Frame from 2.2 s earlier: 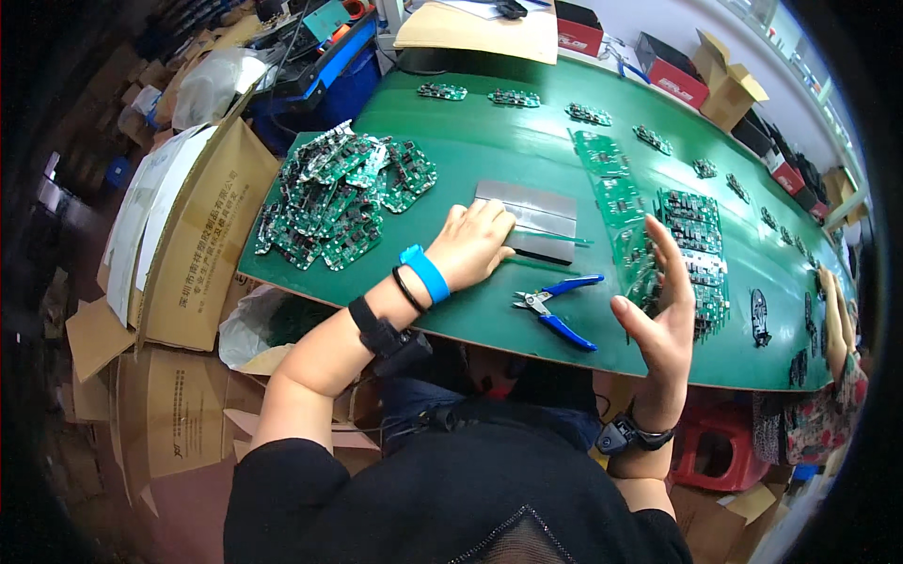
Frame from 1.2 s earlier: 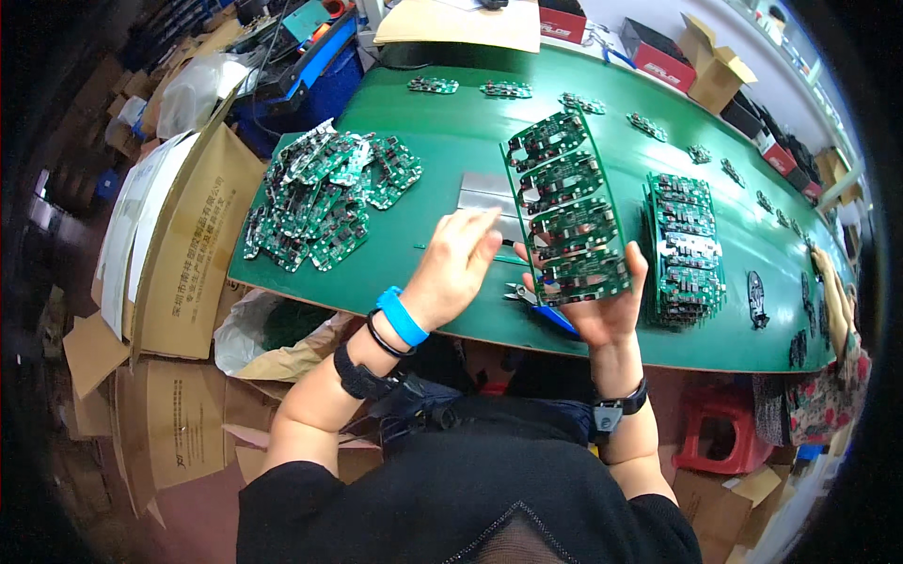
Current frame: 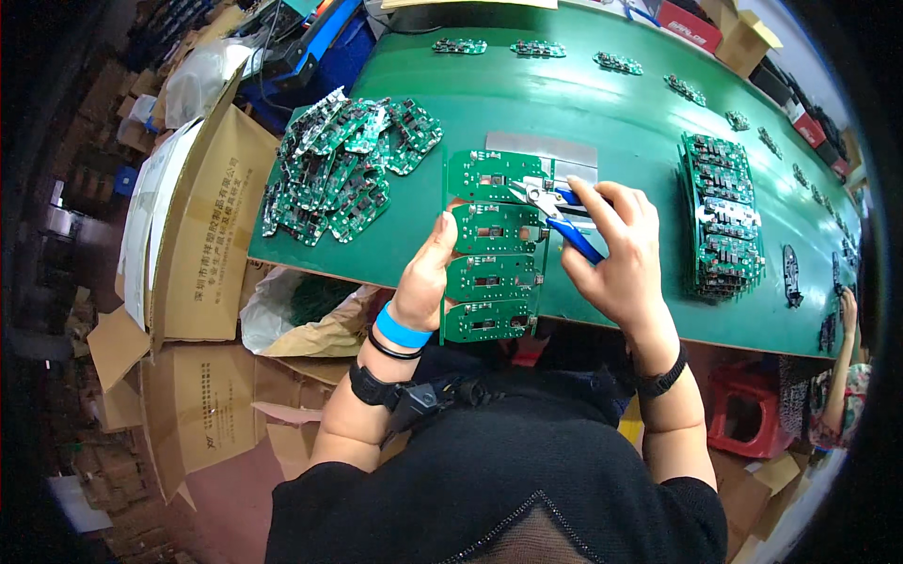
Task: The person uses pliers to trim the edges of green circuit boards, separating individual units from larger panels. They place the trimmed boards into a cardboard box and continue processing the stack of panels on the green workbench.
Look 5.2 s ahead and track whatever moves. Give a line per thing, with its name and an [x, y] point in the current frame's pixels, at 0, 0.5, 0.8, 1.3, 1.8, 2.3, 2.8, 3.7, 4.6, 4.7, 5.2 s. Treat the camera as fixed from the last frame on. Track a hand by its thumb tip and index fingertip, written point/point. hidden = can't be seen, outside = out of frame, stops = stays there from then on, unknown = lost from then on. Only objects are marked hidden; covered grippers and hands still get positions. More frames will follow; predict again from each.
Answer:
blue-handled cutting pliers: [559, 210] [561, 211] [564, 212] [565, 215] [566, 217] [562, 212] [563, 214] [602, 217] [552, 217] [551, 214] [563, 207]
left hand: [448, 211]/[497, 198] [450, 218]/[492, 193] [454, 222]/[497, 196] [454, 222]/[500, 198] [462, 231]/[499, 206] [455, 224]/[498, 199] [461, 225]/[500, 205] [418, 218]/[484, 211] [437, 226]/[481, 204] [440, 227]/[482, 206] [431, 225]/[481, 207]

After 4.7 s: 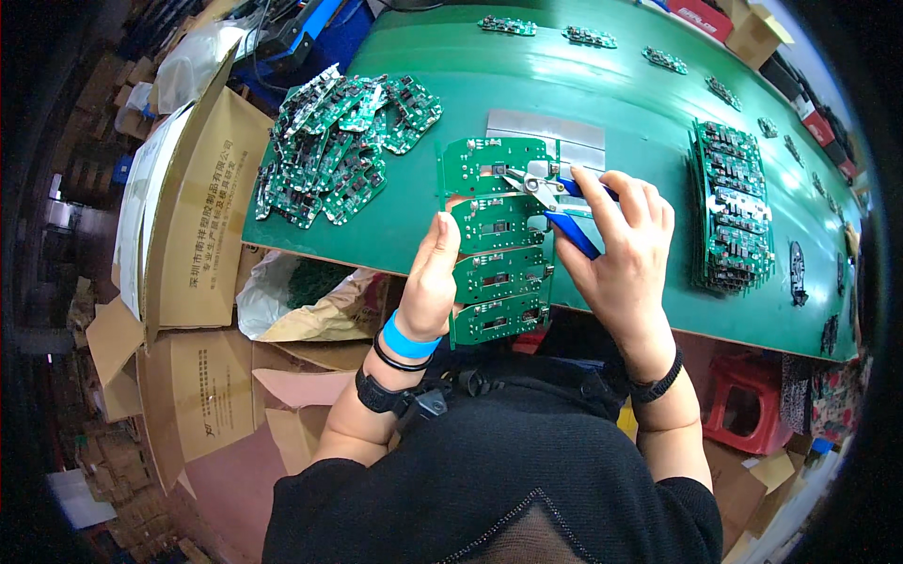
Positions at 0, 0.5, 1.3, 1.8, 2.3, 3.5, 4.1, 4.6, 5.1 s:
blue-handled cutting pliers: [557, 199] [573, 192] [592, 216] [542, 220] [542, 221] [569, 213] [528, 234] stops
green four-board circuit panel: [499, 243] [494, 244] [473, 228] [486, 224] [487, 223] [462, 215] [461, 194] hidden hidden
left hand: [438, 209]/[483, 187] [428, 207]/[482, 188] [402, 190]/[474, 173] [421, 183]/[471, 163] [422, 182]/[471, 161] [395, 181]/[466, 156] [387, 155]/[447, 133] unknown
right hand: [568, 237]/[578, 173] [580, 225]/[590, 171] [597, 246]/[615, 193] [562, 258]/[565, 193] [566, 261]/[563, 194] [574, 243]/[588, 192] [553, 270]/[549, 204] [558, 270]/[548, 207] [550, 272]/[542, 214]

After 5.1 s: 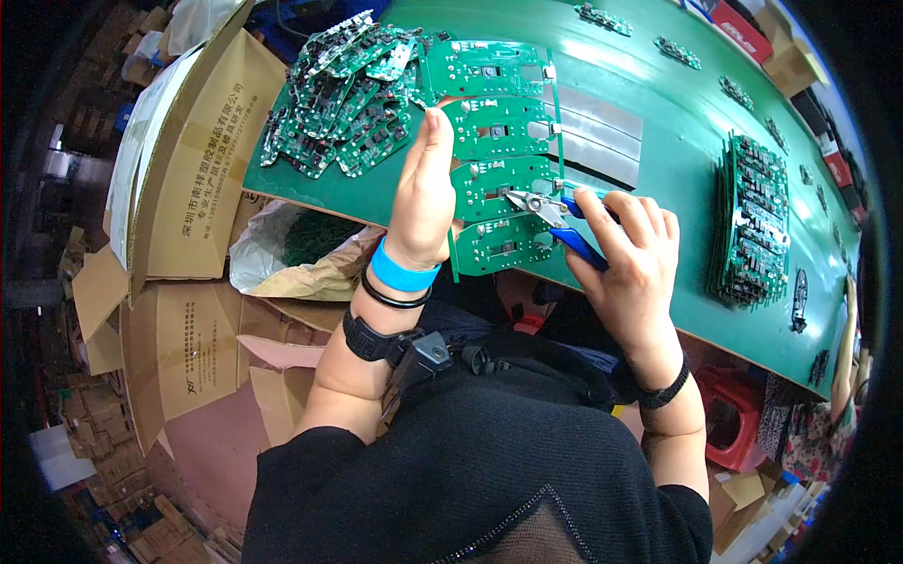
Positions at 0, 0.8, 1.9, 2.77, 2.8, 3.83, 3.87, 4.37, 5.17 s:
blue-handled cutting pliers: [559, 216] [592, 190] [554, 249] [553, 246] [553, 246] [554, 244] [553, 244] [612, 204] [635, 243]
green four-board circuit panel: hidden [488, 191] [495, 148] [495, 144] [494, 145] [488, 139] [487, 139] [481, 162] [507, 208]
right hand: [575, 255]/[579, 194] [594, 222]/[612, 176] [576, 282]/[579, 217] [575, 282]/[578, 215] [575, 282]/[577, 216] [571, 283]/[574, 221] [570, 282]/[574, 221] [607, 231]/[629, 188] [630, 269]/[653, 220]

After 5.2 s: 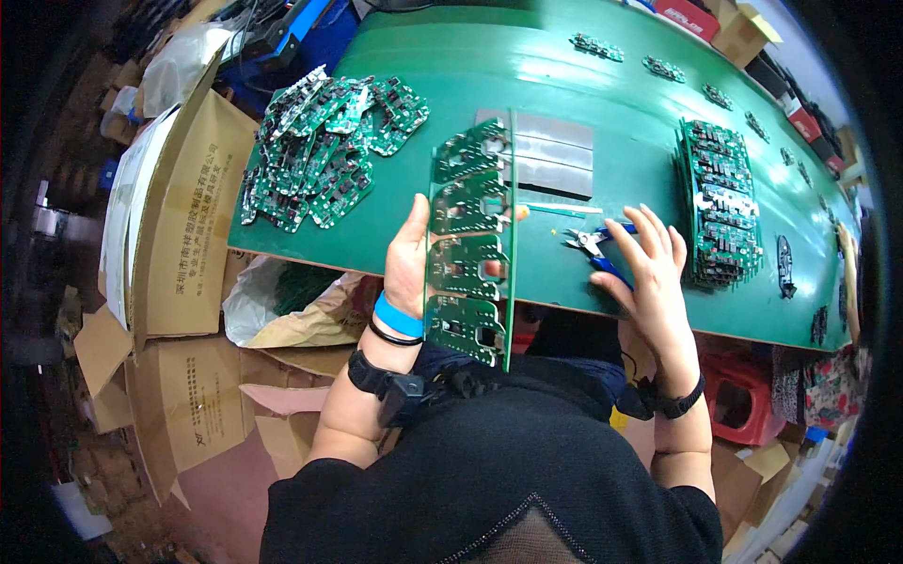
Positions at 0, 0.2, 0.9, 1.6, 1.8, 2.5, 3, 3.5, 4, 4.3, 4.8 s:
green four-board circuit panel: [470, 237] [514, 263] [543, 92] [540, 108] [528, 97] [512, 124] [518, 108] [528, 111] hidden hidden hidden
small green circuit board: hidden hidden hidden hidden hidden hidden hidden hidden [507, 86] [504, 7] [581, 19]
small green circuit board: hidden hidden hidden hidden hidden hidden hidden hidden [464, 101] [461, 54] [545, 55]
small green circuit board: hidden hidden hidden hidden hidden hidden hidden hidden [550, 103] [591, 75] [588, 172]
small green circuit board: hidden hidden hidden hidden hidden hidden hidden hidden [581, 122] [618, 123] [629, 207]
left hand: [422, 192]/[500, 187] [457, 200]/[533, 206] [536, 84]/[540, 60] [554, 91]/[548, 76] [552, 71]/[539, 55] [529, 79]/[517, 92] [522, 74]/[522, 82] [524, 90]/[520, 84] [505, 62]/[496, 69] [480, 6]/[472, 13] [551, 21]/[534, 23]
right hand: [600, 273]/[614, 223] [562, 254]/[570, 232] [521, 221]/[527, 219] [598, 126]/[600, 68] [602, 123]/[624, 68] [593, 215]/[603, 192] [582, 109]/[583, 96] [570, 99]/[577, 91] [555, 81]/[558, 79] [599, 63]/[595, 50] [590, 166]/[588, 144]

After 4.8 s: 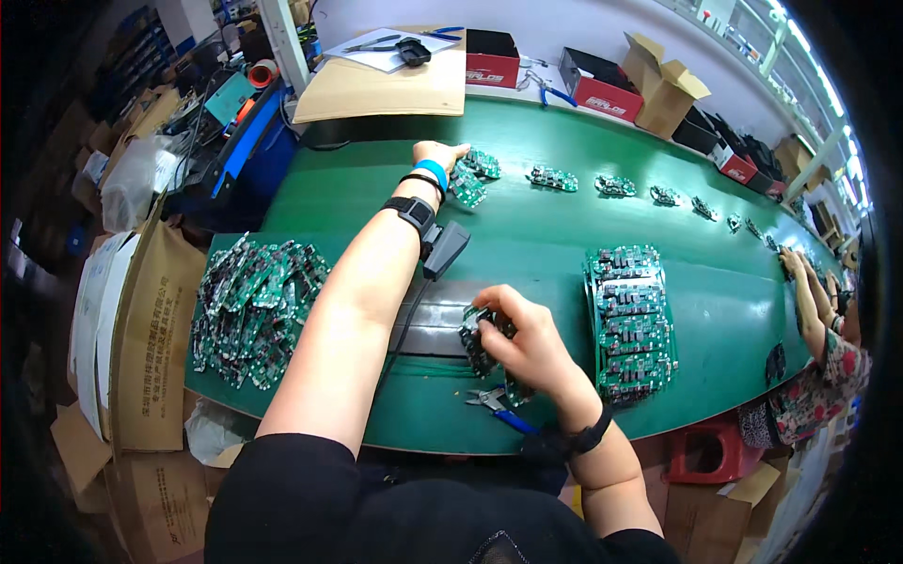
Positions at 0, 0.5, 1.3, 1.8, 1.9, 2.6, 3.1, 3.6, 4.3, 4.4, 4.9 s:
blue-handled cutting pliers: [499, 403] [499, 403] [499, 403] [499, 403] [499, 403] [499, 403] [499, 403] [499, 403] [506, 375] [463, 374] [435, 364]
green four-board circuit panel: [631, 321] [631, 321] [631, 321] [631, 321] [631, 321] [631, 321] [624, 315] [462, 353] [387, 369] [390, 384] [392, 398]
small green circuit board: [483, 164] [494, 182] stops
small green circuit board: [466, 186] [404, 164] [423, 186] stops
small green circuit board: [478, 340] [474, 340] [380, 146] [350, 164] [354, 189] stops
small green circuit board: [514, 374] [506, 376] [503, 364] [481, 334] [491, 328] [312, 276] [311, 302] stops
left hand: [471, 148]/[456, 151] [386, 125]/[380, 142] [382, 159]/[381, 140] [370, 140]/[355, 135] [432, 184]/[432, 178] [317, 289]/[299, 257] [343, 306]/[326, 287] [417, 337]/[442, 308] [338, 355]/[377, 342] [346, 370]/[373, 344] [354, 390]/[367, 350]
right hand: [486, 326]/[485, 304] [482, 335]/[483, 314] [499, 307]/[499, 294] [501, 311]/[501, 291] [510, 307]/[513, 289] [610, 344]/[659, 296] [607, 345]/[655, 286] [521, 429]/[493, 347] [505, 409]/[514, 361] [480, 401]/[482, 350] [467, 390]/[456, 340]

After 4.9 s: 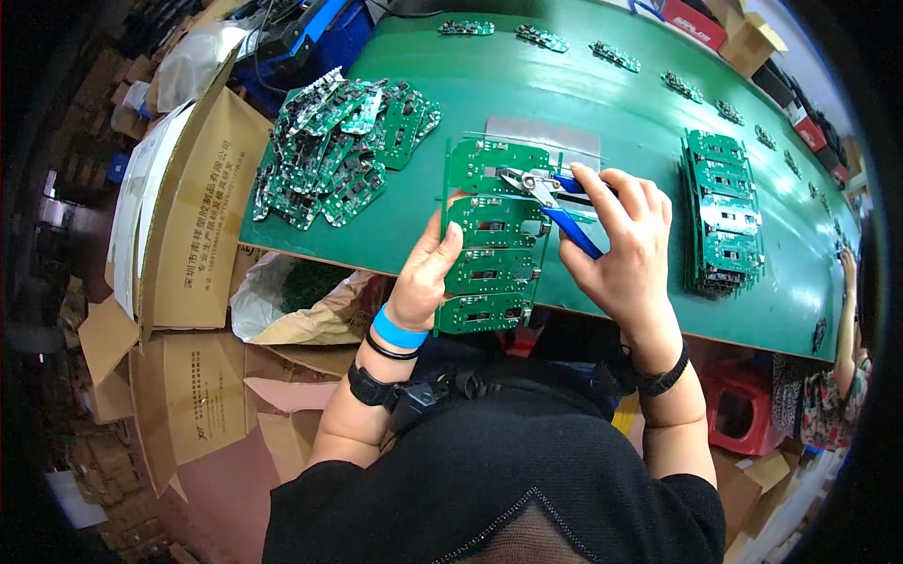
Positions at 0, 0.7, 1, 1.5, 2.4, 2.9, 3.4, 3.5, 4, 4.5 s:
blue-handled cutting pliers: [553, 196] [562, 198] [565, 199] [567, 200] [559, 235] [552, 237] [592, 222] [593, 221] [562, 219] [543, 228]
green four-board circuit panel: [495, 237] [498, 239] [499, 238] [501, 238] [465, 238] [462, 233] [461, 223] [465, 227] [490, 233] [490, 231]
left hand: [455, 221]/[469, 185] [461, 226]/[478, 191] [462, 226]/[479, 188] [464, 230]/[480, 190] [412, 209]/[479, 192] [411, 207]/[473, 186] [402, 198]/[475, 186] [404, 201]/[472, 187] [444, 208]/[467, 181] [449, 207]/[468, 177]
right hand: [580, 235]/[581, 169] [584, 238]/[588, 174] [592, 238]/[590, 173] [590, 240]/[593, 172] [576, 267]/[581, 215] [564, 269]/[573, 212] [599, 258]/[616, 203] [596, 258]/[613, 203] [577, 255]/[586, 194] [563, 265]/[563, 200]

